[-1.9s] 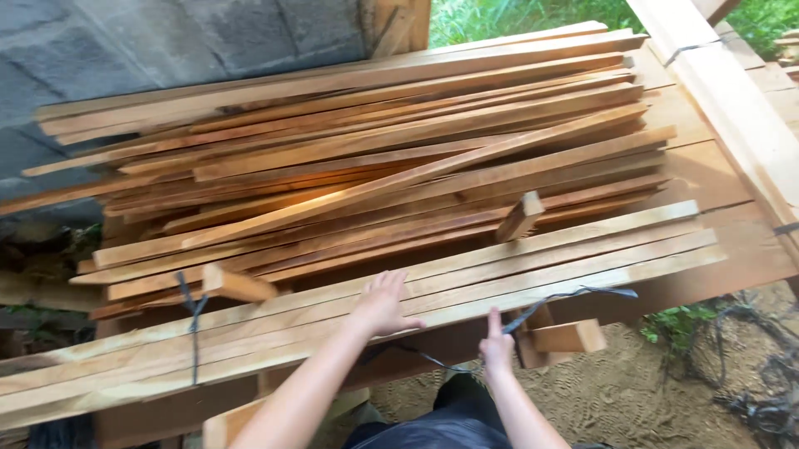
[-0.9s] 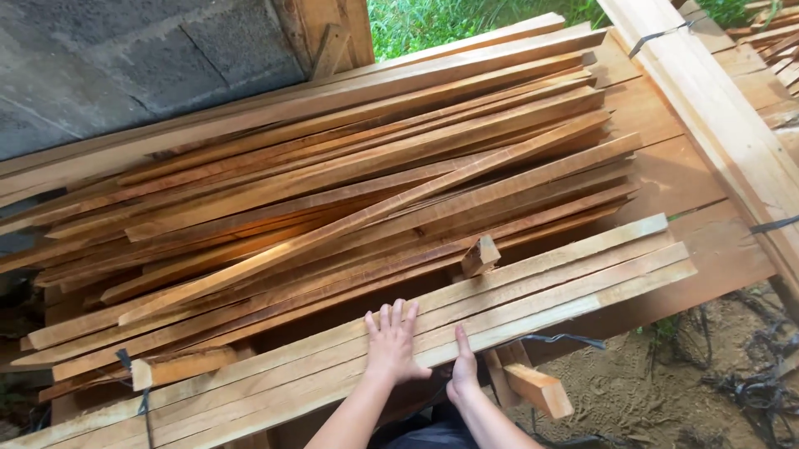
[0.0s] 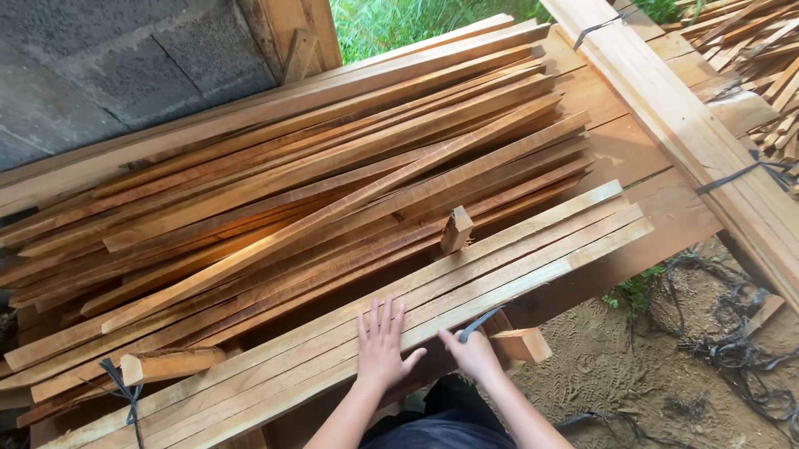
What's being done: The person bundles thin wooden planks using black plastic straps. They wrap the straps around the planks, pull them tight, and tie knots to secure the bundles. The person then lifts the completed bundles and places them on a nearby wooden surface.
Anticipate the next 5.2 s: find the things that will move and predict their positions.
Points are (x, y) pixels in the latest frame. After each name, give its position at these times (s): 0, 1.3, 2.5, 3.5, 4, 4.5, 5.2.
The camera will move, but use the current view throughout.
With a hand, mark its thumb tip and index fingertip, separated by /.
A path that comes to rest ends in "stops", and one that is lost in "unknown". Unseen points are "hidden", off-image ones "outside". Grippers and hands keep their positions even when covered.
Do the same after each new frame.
black plastic strap: (467, 333) (476, 379) (439, 372) (508, 390) (429, 379) (426, 382) (445, 363)
left hand: (419, 354)/(399, 301) (342, 322)/(344, 322) (419, 281)/(415, 291) (403, 275)/(397, 280) (404, 282)/(393, 291) (415, 284)/(408, 293) (395, 245)/(408, 255)
right hand: (440, 332)/(451, 353) (433, 389)/(432, 386) (428, 340)/(421, 341) (438, 364)/(442, 370) (436, 394)/(433, 374) (428, 389)/(426, 378) (443, 357)/(449, 364)

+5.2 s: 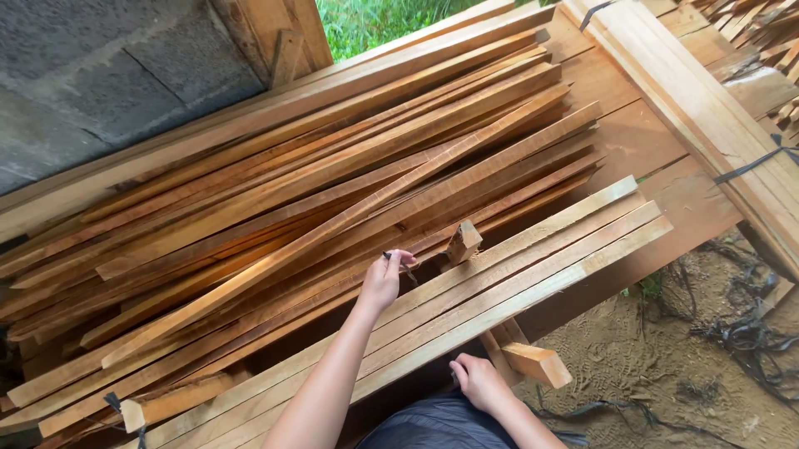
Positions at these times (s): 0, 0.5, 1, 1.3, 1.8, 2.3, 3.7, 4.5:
black plastic strap: (454, 372) (451, 368) (417, 292) (426, 301) (423, 287) (409, 271) (424, 300) (416, 285)
left hand: (396, 250)/(411, 259) (387, 256)/(403, 267) (419, 286)/(423, 290) (426, 306)/(427, 290) (416, 300)/(415, 282) (412, 273)/(413, 282) (414, 270)/(419, 286) (421, 285)/(423, 280)
right hand: (452, 364)/(458, 370) (453, 370)/(457, 373) (416, 308)/(427, 278) (418, 301)/(413, 289) (419, 286)/(419, 285) (427, 316)/(432, 304) (428, 313)/(423, 314) (411, 295)/(412, 290)

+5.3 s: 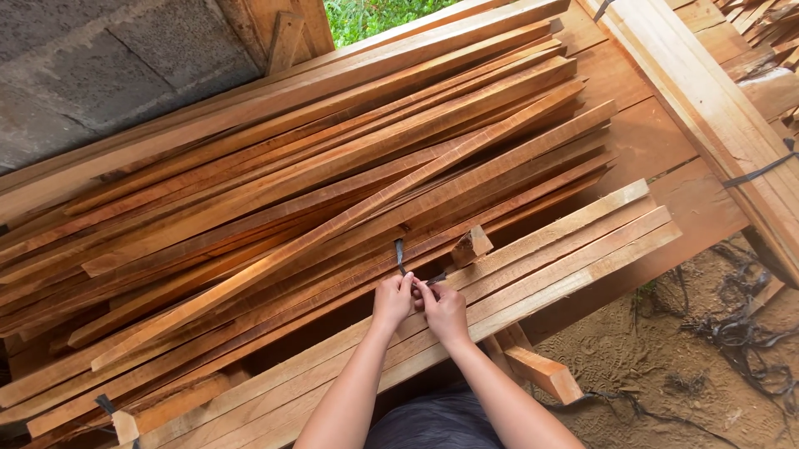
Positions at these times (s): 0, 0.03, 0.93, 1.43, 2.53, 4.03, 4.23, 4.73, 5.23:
left hand: (412, 272)/(415, 285) (412, 272)/(414, 286) (417, 290)/(419, 290) (415, 284)/(417, 286) (411, 271)/(418, 282) (412, 273)/(419, 284) (411, 270)/(419, 280) (413, 267)/(420, 280) (430, 292)/(428, 286)
right hand: (419, 283)/(415, 285) (420, 283)/(415, 285) (425, 297)/(419, 278) (425, 299)/(426, 292) (423, 292)/(417, 284) (429, 314)/(428, 305) (430, 309)/(429, 298) (434, 318)/(429, 308) (433, 316)/(430, 307)

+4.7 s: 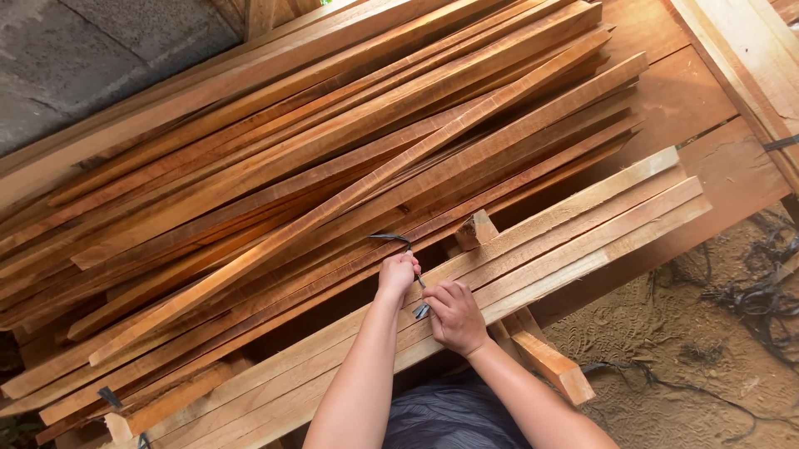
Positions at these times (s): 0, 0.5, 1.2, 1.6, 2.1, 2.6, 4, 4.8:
black plastic strap: (422, 287) (422, 286) (422, 282) (417, 281) (417, 281) (424, 257) (413, 272) (424, 288)
left hand: (410, 250)/(417, 264) (427, 278)/(425, 271) (418, 253)/(423, 269) (408, 251)/(416, 266) (407, 250)/(415, 264) (413, 251)/(419, 266) (403, 250)/(406, 258) (406, 274)/(409, 270)
right hand: (431, 308)/(426, 298) (430, 307)/(426, 297) (426, 305)/(425, 299) (427, 309)/(423, 304) (426, 313)/(422, 306) (424, 264)/(422, 272) (410, 273)/(413, 270) (412, 269)/(409, 277)

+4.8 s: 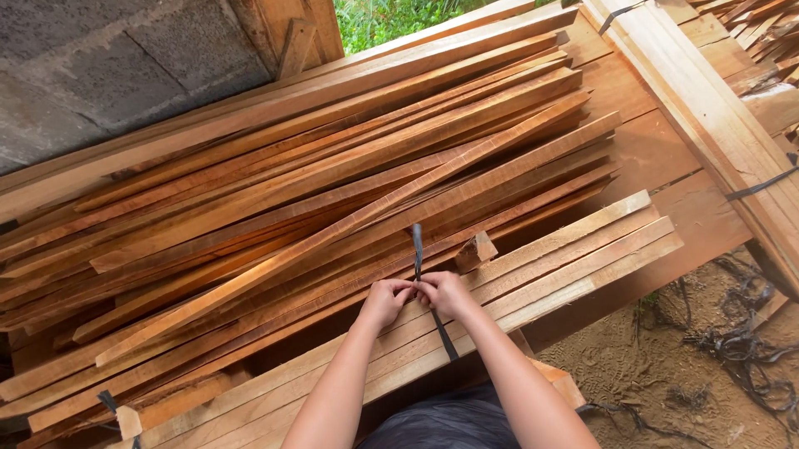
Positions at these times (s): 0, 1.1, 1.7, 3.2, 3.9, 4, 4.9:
black plastic strap: (428, 303) (424, 286) (430, 301) (428, 290) (425, 301) (425, 301) (418, 281)
left hand: (411, 289)/(414, 286) (420, 287)/(419, 286) (421, 287)/(423, 289) (426, 286)/(425, 285) (413, 268)/(420, 278) (414, 268)/(420, 278) (415, 267)/(424, 273)
right hand: (417, 283)/(415, 291) (423, 289)/(423, 283) (427, 288)/(430, 291) (428, 293)/(429, 291) (427, 312)/(428, 313) (426, 316)/(427, 315) (420, 282)/(419, 287)

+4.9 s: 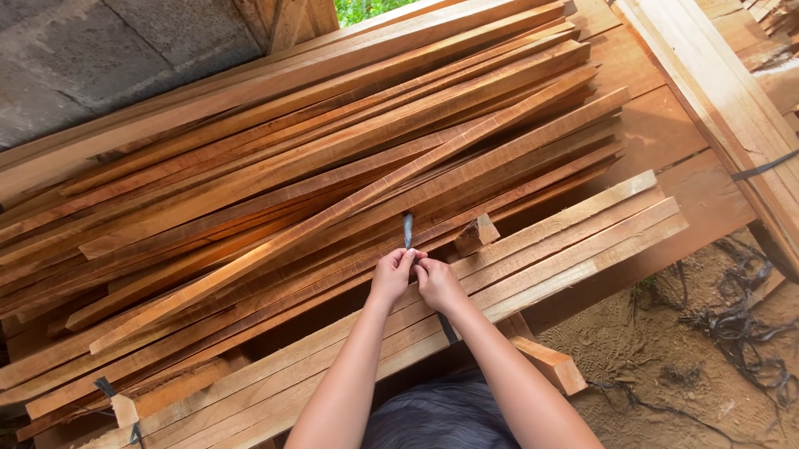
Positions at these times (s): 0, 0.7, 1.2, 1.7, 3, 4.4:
black plastic strap: (416, 264) (441, 296) (436, 296) (432, 271) (431, 279) (436, 294)
left hand: (413, 250)/(422, 256) (410, 278)/(412, 275) (417, 272)/(421, 271) (428, 273)/(423, 274) (428, 269)/(423, 282) (418, 258)/(415, 262)
right hand: (418, 265)/(417, 270) (423, 269)/(427, 275) (422, 268)/(423, 273) (431, 273)/(429, 271) (422, 284)/(433, 287) (418, 268)/(421, 258)

